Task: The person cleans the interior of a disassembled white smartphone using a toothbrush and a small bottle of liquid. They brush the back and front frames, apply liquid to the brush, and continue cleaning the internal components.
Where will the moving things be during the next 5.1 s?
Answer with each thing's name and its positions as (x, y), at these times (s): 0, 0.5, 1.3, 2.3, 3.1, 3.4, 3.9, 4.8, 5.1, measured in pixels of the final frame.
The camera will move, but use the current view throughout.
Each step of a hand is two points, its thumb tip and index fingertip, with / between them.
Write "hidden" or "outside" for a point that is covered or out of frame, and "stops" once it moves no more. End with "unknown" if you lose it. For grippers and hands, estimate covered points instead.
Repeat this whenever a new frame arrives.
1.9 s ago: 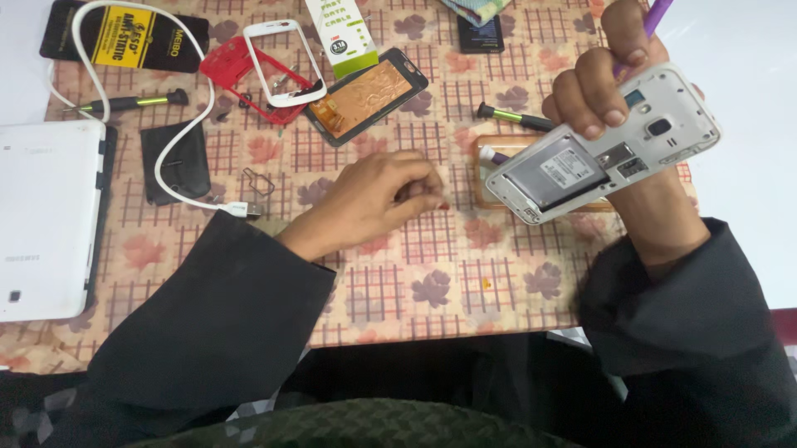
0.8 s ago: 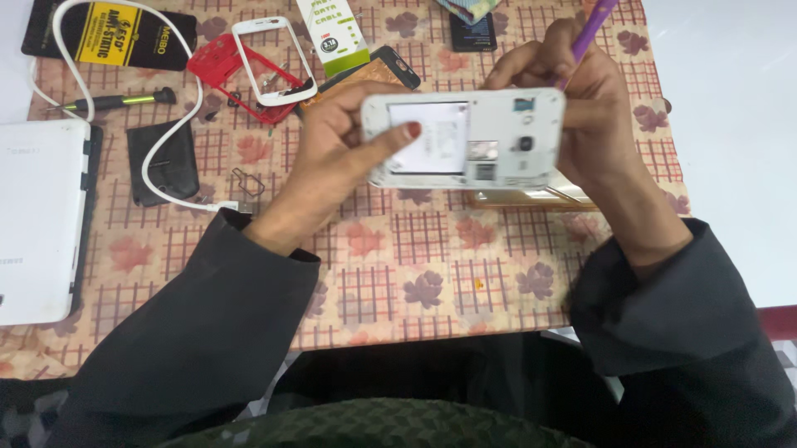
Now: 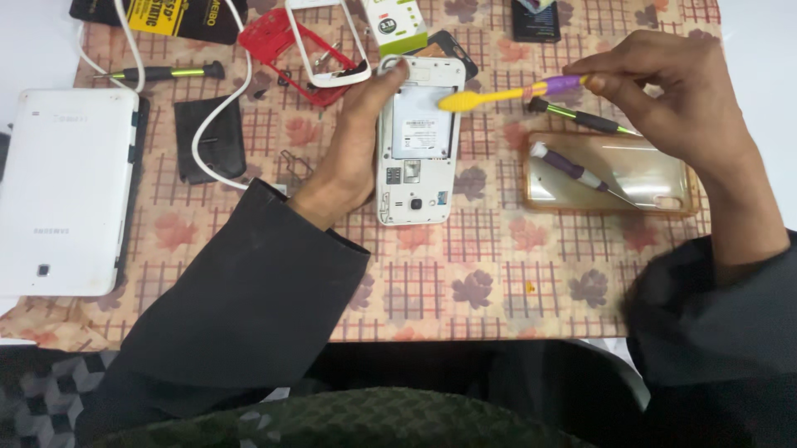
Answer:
white disassembled smartphone: (418, 141) (420, 147) (421, 137) (423, 134) (429, 158) (429, 151) (421, 138) stops
yellow and purple toothbrush: (543, 88) (518, 124) (517, 153) (502, 154) (556, 82) (551, 94) (529, 177) (529, 155) (530, 165)
left hand: (395, 69)/(431, 74) (370, 61)/(447, 56) (365, 58)/(441, 36) (362, 53)/(455, 45) (401, 84)/(442, 57) (396, 74)/(425, 60) (397, 71)/(419, 53) (407, 68)/(400, 49) (409, 76)/(403, 55)
right hand: (597, 86)/(592, 74) (569, 116)/(558, 111) (559, 145)/(554, 142) (557, 143)/(553, 146) (600, 98)/(593, 86) (599, 102)/(590, 94) (583, 149)/(574, 136) (581, 139)/(572, 134) (583, 151)/(573, 142)

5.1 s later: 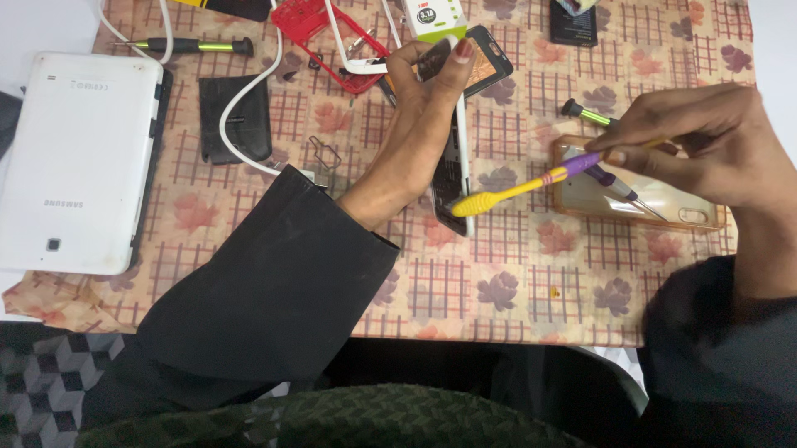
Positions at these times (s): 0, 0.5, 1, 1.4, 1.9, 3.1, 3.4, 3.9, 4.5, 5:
white disassembled smartphone: (457, 139) (455, 139) (452, 135) (450, 132) (442, 129) (459, 149) (449, 144) (487, 135) (507, 169) (513, 192)
yellow and purple toothbrush: (558, 173) (556, 175) (597, 204) (554, 188) (552, 196) (548, 122) (570, 72) (614, 140) (651, 133) (641, 104)
left hand: (454, 73)/(438, 52) (455, 65)/(438, 50) (441, 52)/(430, 57) (435, 81)/(435, 68) (411, 58)/(432, 66) (408, 54)/(497, 53) (396, 55)/(471, 40) (536, 210)/(467, 48) (529, 261)/(506, 86) (538, 248)/(531, 144)
right hand: (614, 162)/(605, 153) (614, 162)/(604, 156) (638, 169)/(632, 158) (610, 158)/(601, 136) (613, 180)/(598, 159) (604, 111)/(596, 113) (622, 105)/(614, 101) (670, 129)/(649, 123) (710, 129)/(679, 127) (695, 112)/(678, 108)

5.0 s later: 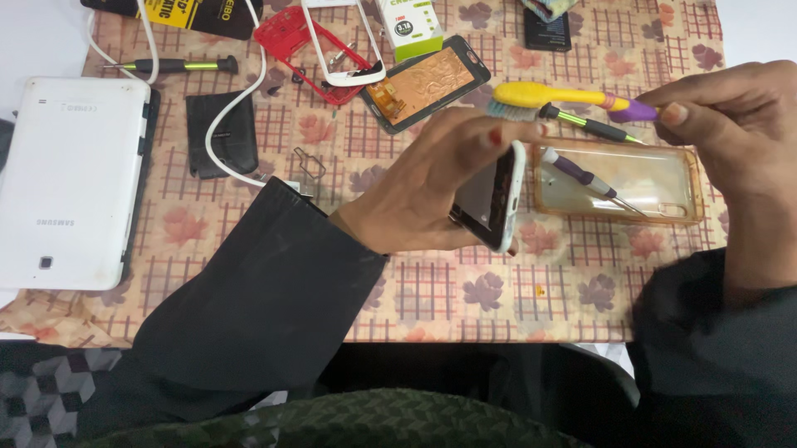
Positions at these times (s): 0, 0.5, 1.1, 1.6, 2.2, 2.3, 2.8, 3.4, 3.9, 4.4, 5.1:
white disassembled smartphone: (491, 194) (477, 163) (490, 178) (494, 212) (493, 208) (493, 207) (497, 194) (472, 201) (478, 200) (470, 169) (463, 221)
yellow and purple toothbrush: (614, 103) (632, 136) (604, 155) (628, 143) (618, 115) (604, 108) (618, 164) (562, 176) (561, 161) (552, 167) (622, 190)
left hand: (521, 247)/(500, 147) (511, 191)/(538, 195) (492, 207)/(546, 281) (503, 233)/(526, 312) (497, 256)/(531, 295) (495, 253)/(529, 293) (492, 268)/(520, 295) (493, 265)/(530, 270) (489, 279)/(541, 280) (493, 224)/(522, 251) (435, 293)/(509, 203)
right hand: (665, 110)/(650, 106) (684, 129)/(659, 119) (673, 139)/(654, 135) (689, 138)/(671, 136) (672, 108)/(669, 98) (667, 106)/(666, 99) (678, 144)/(668, 131) (625, 162)/(606, 150) (618, 144)/(606, 123) (630, 165)/(611, 186) (682, 167)/(653, 162)

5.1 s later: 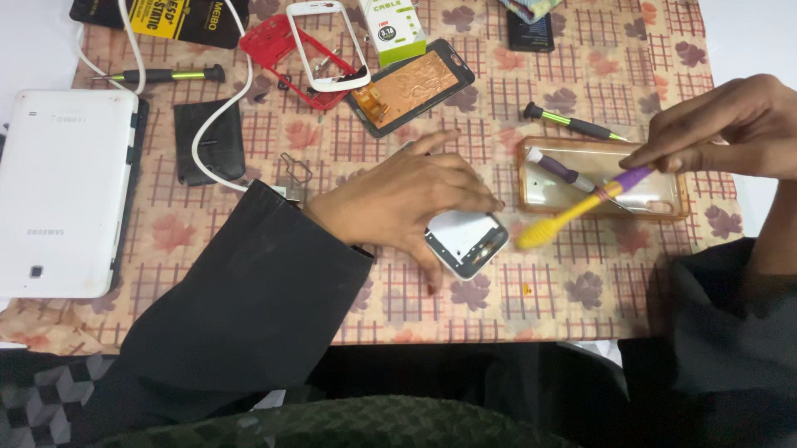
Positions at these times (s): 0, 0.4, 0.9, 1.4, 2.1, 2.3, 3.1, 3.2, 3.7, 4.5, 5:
white disassembled smartphone: (451, 224) (443, 219) (439, 211) (440, 226) (441, 229) (441, 229) (464, 190) stops
yellow and purple toothbrush: (608, 190) (545, 169) (566, 215) (529, 174) (499, 157) (497, 181) (505, 145) (498, 154) (500, 146) (501, 144) (533, 155)
left hand: (424, 296)/(496, 206) (398, 248)/(463, 198) (403, 260)/(463, 122) (403, 265)/(482, 142) (403, 261)/(476, 136) (402, 260)/(478, 138) (425, 236)/(454, 88) (407, 226)/(450, 86) (403, 219)/(443, 85) stops
right hand: (665, 167)/(636, 163) (611, 162)/(589, 155) (615, 194)/(591, 196) (597, 166)/(566, 162) (565, 164)/(545, 151) (560, 177)/(542, 181) (562, 166)/(540, 145) (555, 172)/(540, 159) (557, 161)/(545, 149) (555, 167)/(544, 148) (584, 169)/(566, 158)

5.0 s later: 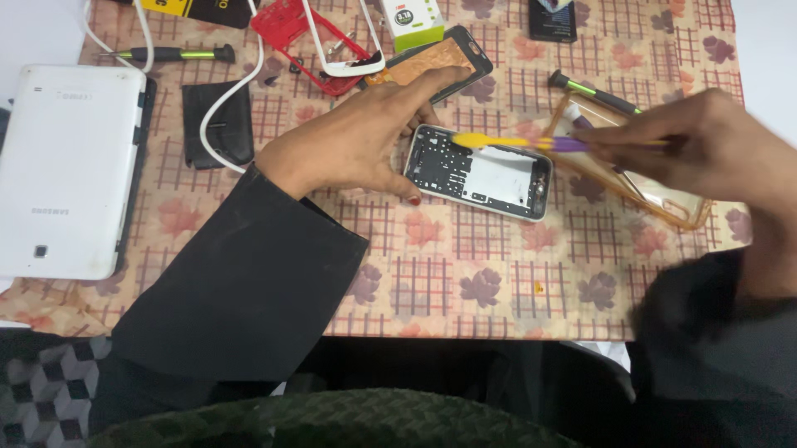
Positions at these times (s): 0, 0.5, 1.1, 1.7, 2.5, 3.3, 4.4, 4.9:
white disassembled smartphone: (479, 173) (477, 172) (477, 177) (480, 177) (471, 194) (471, 195) (472, 193) (477, 190)
yellow and purple toothbrush: (550, 144) (544, 164) (534, 186) (610, 195) (526, 165) (516, 139) (541, 156) (533, 135)
left hand: (413, 206)/(464, 70) (415, 202)/(461, 74) (416, 201)/(463, 73) (409, 202)/(466, 89) (402, 192)/(473, 105) (408, 197)/(469, 106) stops
right hand: (603, 160)/(585, 148) (602, 180)/(580, 172) (603, 195)/(582, 184) (668, 180)/(643, 175) (573, 156)/(556, 158) (575, 149)/(553, 133) (606, 169)/(588, 162) (603, 157)/(581, 134)

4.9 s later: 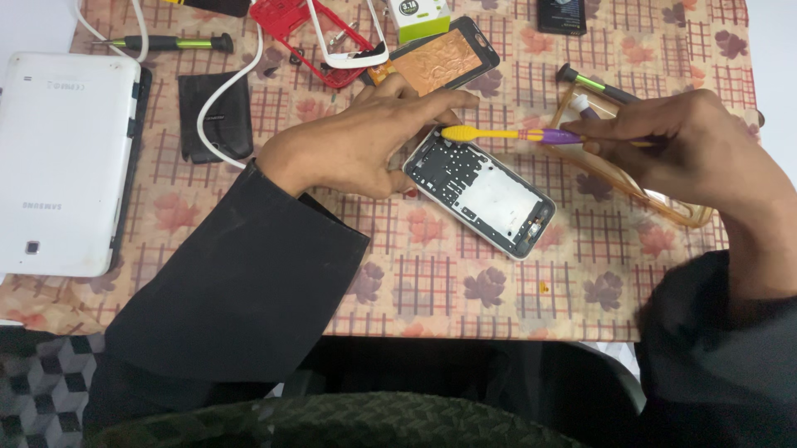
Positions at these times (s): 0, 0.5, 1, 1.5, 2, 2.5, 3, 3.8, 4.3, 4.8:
yellow and purple toothbrush: (538, 134) (543, 140) (552, 142) (544, 134) (549, 134) (551, 143) (545, 143) (548, 147) (517, 167) (512, 154)
left hand: (405, 196)/(469, 102) (408, 194)/(472, 102) (405, 194)/(466, 101) (406, 195)/(468, 99) (409, 194)/(469, 95) (411, 194)/(469, 97) (410, 195)/(469, 98) (411, 196)/(466, 97) (420, 219)/(470, 91) (420, 222)/(469, 87)
right hand: (608, 158)/(587, 134) (600, 163)/(586, 141) (631, 161)/(605, 139) (606, 162)/(593, 140) (616, 153)/(598, 136) (620, 159)/(597, 139) (617, 160)/(597, 141) (601, 168)/(589, 152) (588, 176)/(570, 169) (568, 170)/(561, 159)

